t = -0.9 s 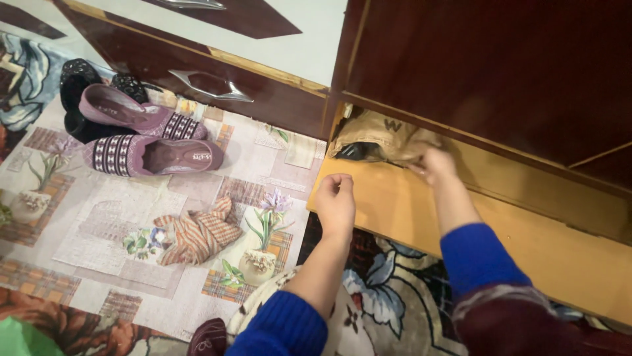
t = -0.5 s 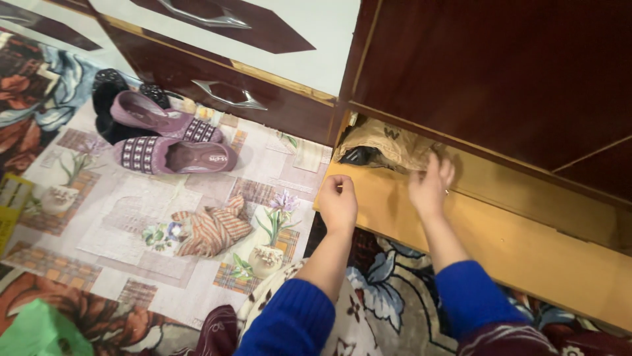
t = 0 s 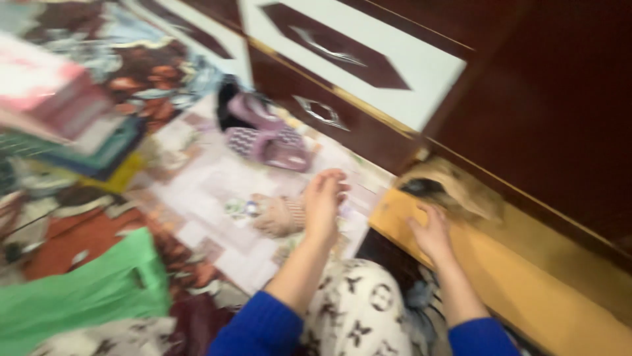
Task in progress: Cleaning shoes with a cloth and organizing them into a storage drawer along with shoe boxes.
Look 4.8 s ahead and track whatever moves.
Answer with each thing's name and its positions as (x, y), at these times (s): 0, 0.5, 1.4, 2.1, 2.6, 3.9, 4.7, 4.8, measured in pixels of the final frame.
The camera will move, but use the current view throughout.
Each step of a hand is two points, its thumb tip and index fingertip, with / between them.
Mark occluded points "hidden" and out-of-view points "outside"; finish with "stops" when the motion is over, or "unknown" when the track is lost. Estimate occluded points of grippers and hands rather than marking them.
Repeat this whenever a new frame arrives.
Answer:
pink and white shoe box: (44, 91) (44, 91) (54, 102) (267, 150) (528, 320) (515, 230) hidden hidden
orange striped cloth: (278, 215) (278, 215) (278, 215) (278, 215) (278, 215) (278, 215) (279, 195) (264, 159)
left hand: (338, 179)/(342, 174) (67, 222)/(75, 215) (78, 190)/(92, 184) (279, 212)/(230, 171) (432, 234)/(417, 221) (406, 211)/(407, 200) (181, 213)/(184, 208) (182, 213)/(186, 208)
right hand: (407, 218)/(418, 204) (168, 164)/(196, 97) (88, 162)/(122, 89) (346, 223)/(346, 201) outside (453, 233)/(477, 227) (278, 202)/(283, 187) (259, 183)/(283, 142)

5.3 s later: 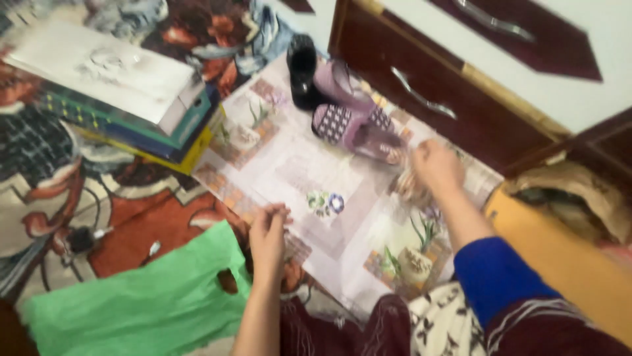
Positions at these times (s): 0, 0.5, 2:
orange striped cloth: (409, 182) (382, 189) (332, 193)
purple patterned slipper: (357, 133) (366, 101) (314, 184)
left hand: (284, 211)/(283, 204) (311, 208)/(300, 193) (312, 199)/(315, 183)
right hand: (418, 152)/(420, 149) (377, 152)/(377, 152) (325, 212)/(330, 204)

